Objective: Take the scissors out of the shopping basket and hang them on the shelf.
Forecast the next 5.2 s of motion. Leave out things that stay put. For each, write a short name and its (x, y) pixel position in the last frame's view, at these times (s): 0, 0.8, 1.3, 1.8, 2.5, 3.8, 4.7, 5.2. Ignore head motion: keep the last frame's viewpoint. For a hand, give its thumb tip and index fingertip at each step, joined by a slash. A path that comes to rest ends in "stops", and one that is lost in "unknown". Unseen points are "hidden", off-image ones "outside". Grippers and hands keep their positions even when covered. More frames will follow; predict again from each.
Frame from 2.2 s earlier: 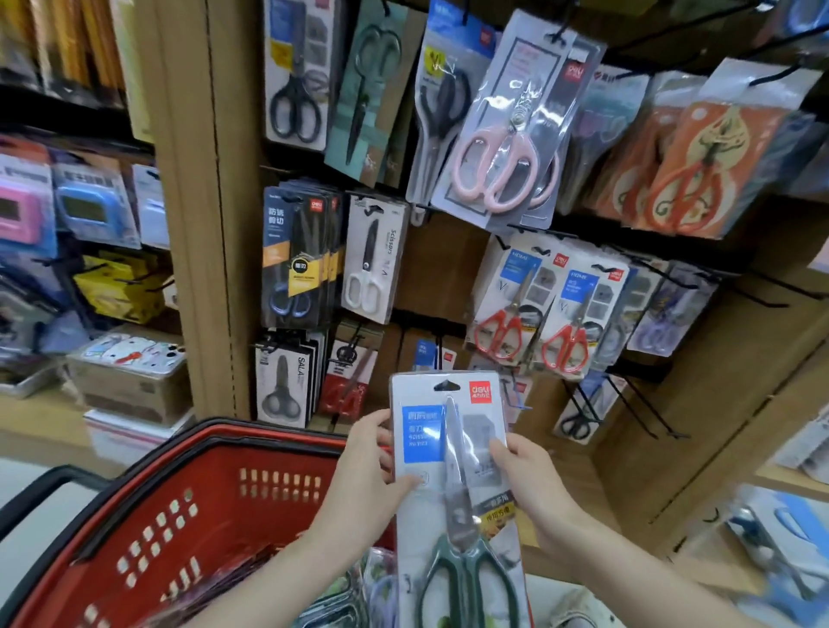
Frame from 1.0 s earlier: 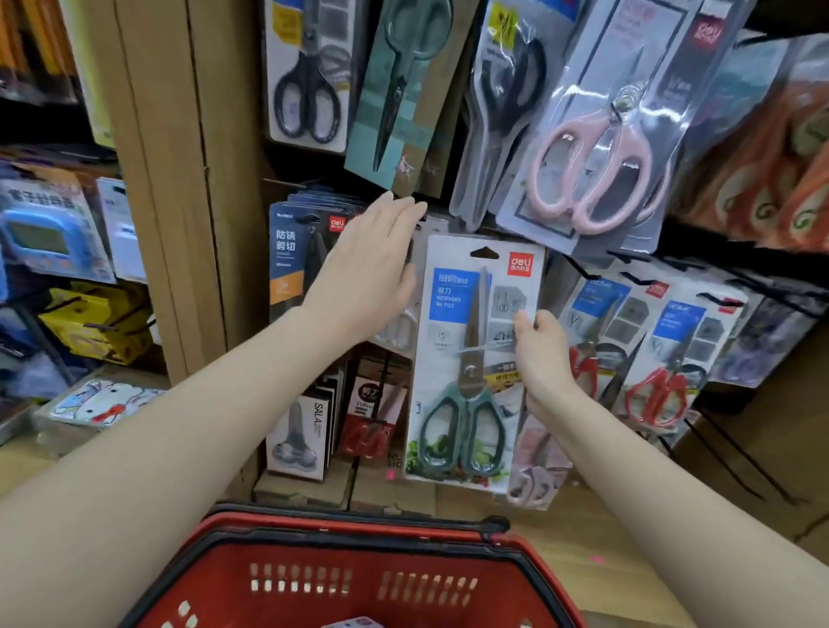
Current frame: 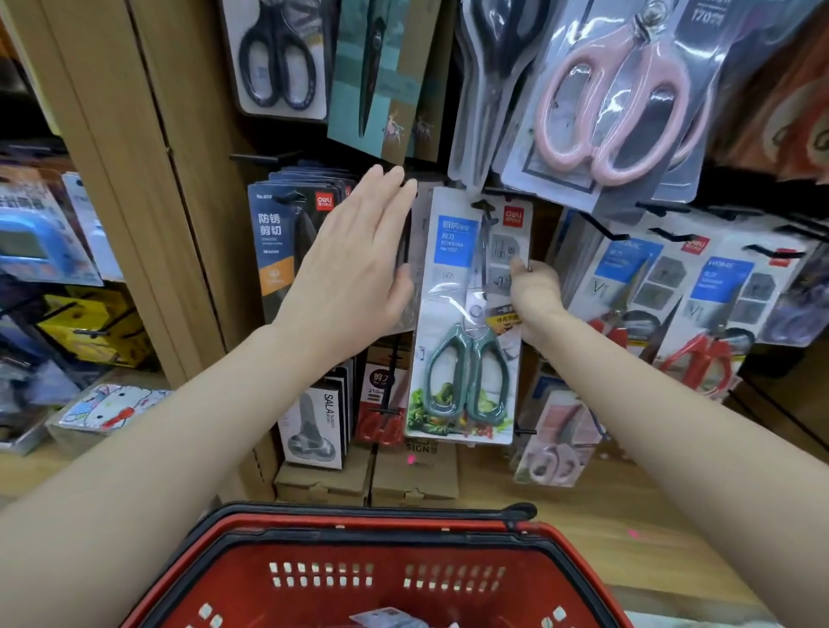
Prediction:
packaged green-handled scissors: (470, 317) (570, 435) (725, 545) (560, 510) (464, 484) (435, 463) (426, 444) (433, 442)
left hand: (402, 258)/(399, 183) (439, 308)/(441, 275) (470, 438)/(472, 392) (450, 446)/(458, 410) (443, 436)/(452, 413) (390, 436)/(391, 406) (388, 444)/(391, 413) (388, 446)/(391, 413)
right hand: (516, 254)/(512, 262) (608, 332)/(589, 349) (737, 474)/(743, 498) (581, 485)/(594, 495) (493, 466)/(477, 449) (476, 430)/(477, 441) (466, 419)/(458, 419) (474, 415)/(460, 423)

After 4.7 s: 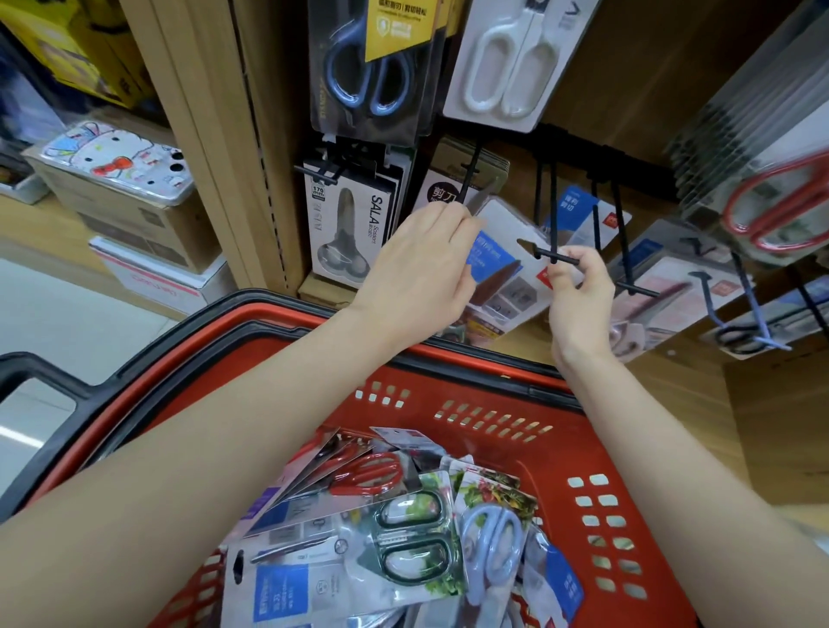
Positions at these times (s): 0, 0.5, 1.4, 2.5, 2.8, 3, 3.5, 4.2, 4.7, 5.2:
packaged green-handled scissors: (492, 282) (495, 283) (535, 306) stops
packaged green-handled scissors: (339, 557) (339, 557) (339, 557) (365, 591) outside (470, 577) (370, 501) (283, 483) (268, 486) (267, 488)
packaged light-blue scissors: (482, 570) (482, 570) (482, 570) (482, 570) (482, 570) (482, 570) (482, 570) (455, 614) (453, 622) outside
left hand: (456, 266)/(465, 229) (455, 269)/(465, 229) (399, 419)/(399, 403) (277, 577)/(330, 480) (322, 549)/(326, 532) (311, 517)/(315, 490) (359, 543)/(355, 485) (261, 542)/(267, 487) (235, 549)/(241, 485) (221, 512)/(230, 479)
right hand: (554, 263)/(547, 259) (559, 262)/(540, 267) (507, 430)/(499, 413) (411, 611)/(427, 514) outside/(478, 546) outside/(548, 510) (423, 604)/(504, 527) (462, 557)/(471, 495) (457, 550)/(464, 478) outside/(534, 566)

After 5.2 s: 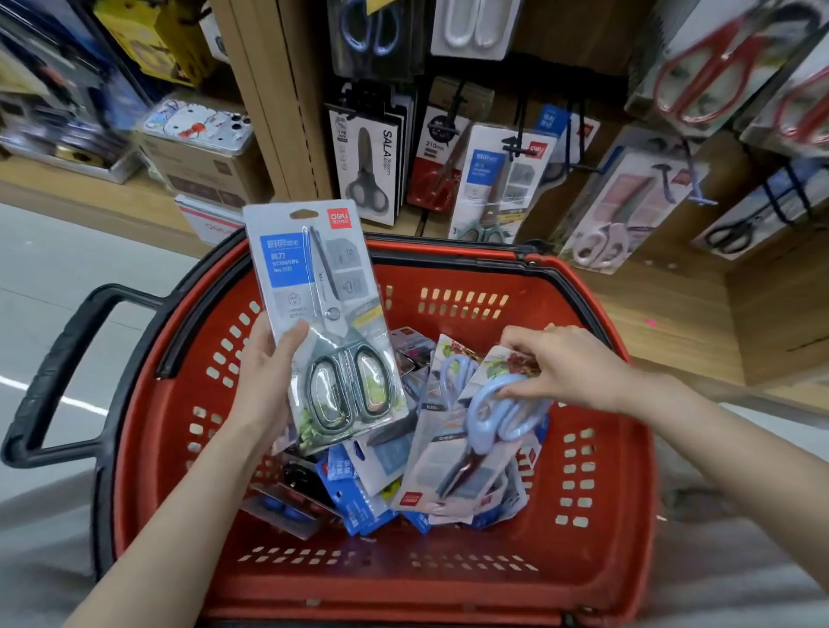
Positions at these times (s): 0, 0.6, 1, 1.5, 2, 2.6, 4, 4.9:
packaged green-handled scissors: (326, 324) (393, 347) (442, 345) (477, 336) (603, 325) (570, 248) (596, 179) (603, 203)
packaged light-blue scissors: (474, 438) (534, 384) (620, 299) (521, 387) (604, 379) (766, 290) (636, 270) (639, 207)
left hand: (301, 320)/(304, 302) (380, 347)/(382, 322) (411, 312)/(410, 296) (478, 317)/(464, 297) (577, 305)/(571, 284) (510, 221)/(523, 228) (548, 166)/(558, 175) (546, 188)/(563, 189)
right hand: (493, 390)/(509, 356) (577, 343)/(611, 322) (723, 326)/(704, 309) (579, 438)/(577, 427) (628, 286)/(619, 292) outside (676, 241)/(676, 237) (629, 241)/(624, 252)

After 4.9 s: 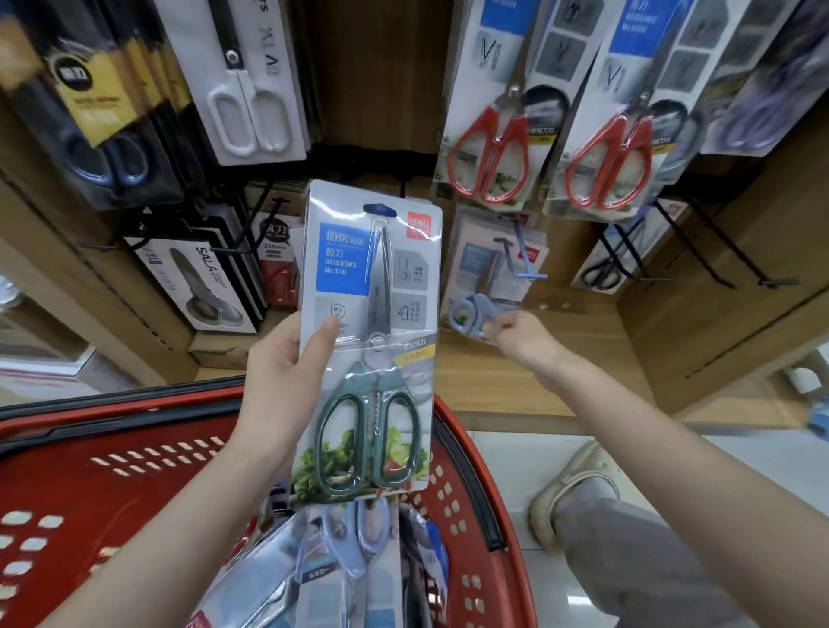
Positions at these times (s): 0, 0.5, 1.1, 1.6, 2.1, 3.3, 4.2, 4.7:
packaged green-handled scissors: (369, 343) (348, 396) (127, 253) (221, 317) (314, 306) (330, 286) (322, 295) (322, 295)
left hand: (334, 313)/(357, 308) (292, 395)/(310, 374) (74, 262)/(32, 262) (209, 278)/(175, 305) (305, 272)/(295, 278) (297, 287)/(290, 272) (235, 564)/(237, 508) (237, 600)/(241, 549)
right hand: (483, 321)/(486, 328) (406, 281)/(398, 264) (204, 199)/(219, 209) (313, 226)/(309, 213) (340, 262)/(338, 219) (374, 280)/(380, 236) (342, 564)/(396, 533) (348, 528)/(380, 503)

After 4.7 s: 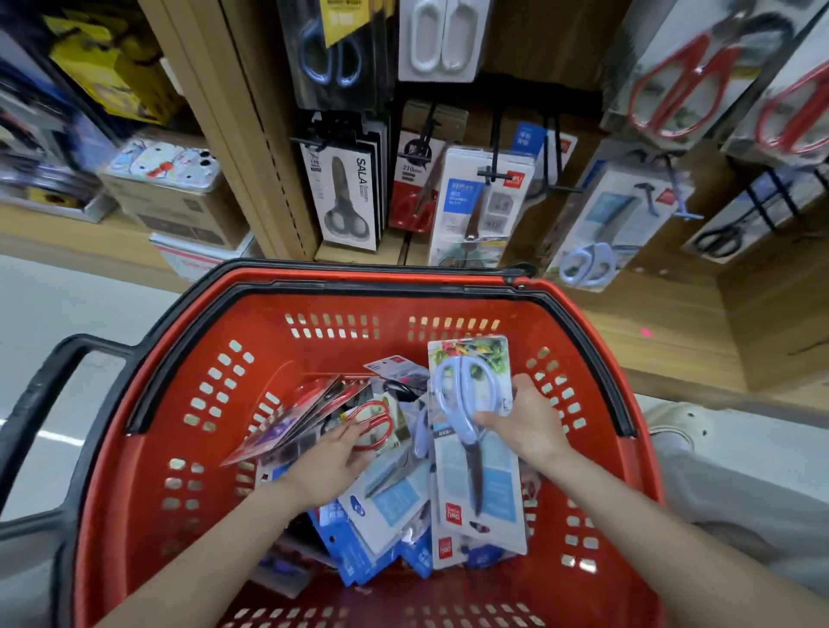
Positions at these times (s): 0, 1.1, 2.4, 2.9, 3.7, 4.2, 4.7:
packaged light-blue scissors: (474, 443) (249, 355) (391, 433) (368, 403) (225, 260) (195, 207) (219, 202)
packaged red-handled scissors: (356, 430) (340, 427) (449, 367) (448, 376) (440, 108) (403, 247) (383, 241)
left hand: (376, 449)/(372, 417) (245, 361)/(250, 342) (389, 365)/(396, 357) (397, 366)/(389, 338) (227, 244)/(216, 232) (197, 195)/(178, 180) (219, 194)/(210, 176)
right hand: (474, 411)/(501, 397) (374, 406)/(384, 410) (495, 482)/(489, 423) (476, 377)/(491, 343) (484, 54)/(482, 33) (417, 209)/(410, 215) (405, 196)/(397, 204)

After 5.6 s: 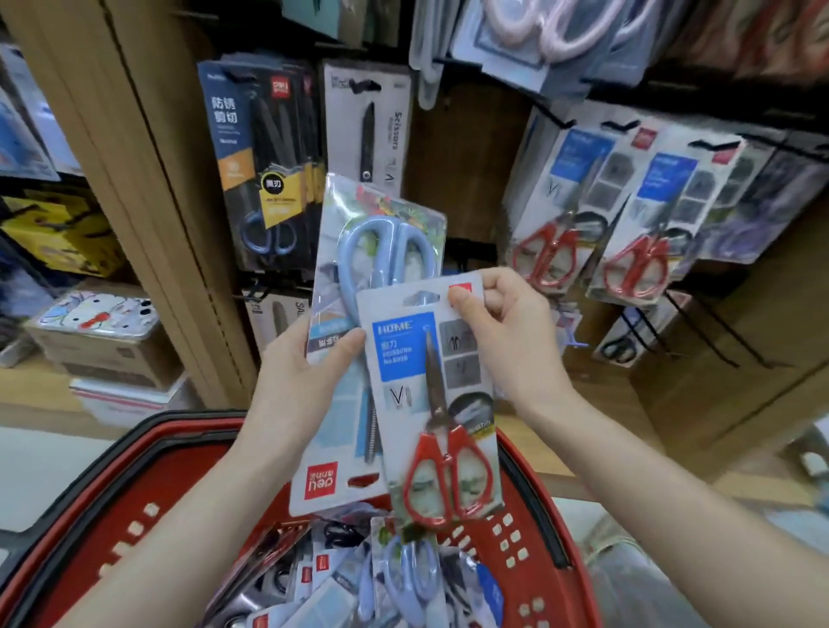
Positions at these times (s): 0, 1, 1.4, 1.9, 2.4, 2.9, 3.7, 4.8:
packaged light-blue scissors: (356, 343) (495, 370) (523, 321) (508, 313) (482, 311) (466, 330) (536, 394) (606, 465)
packaged red-handled scissors: (434, 399) (690, 359) (663, 254) (618, 239) (588, 229) (585, 206) stops
left hand: (359, 323)/(363, 320) (486, 337)/(504, 336) (515, 290)/(533, 287) (498, 283)/(519, 282) (475, 281)/(493, 277) (449, 303)/(466, 281) (459, 471)/(429, 439) (566, 391)/(571, 366)
right hand: (455, 282)/(454, 286) (739, 271)/(736, 283) (735, 167)/(730, 172) (670, 143)/(672, 156) (637, 124)/(631, 145) (645, 164)/(681, 146) (635, 313)/(614, 333) (629, 415)/(632, 407)

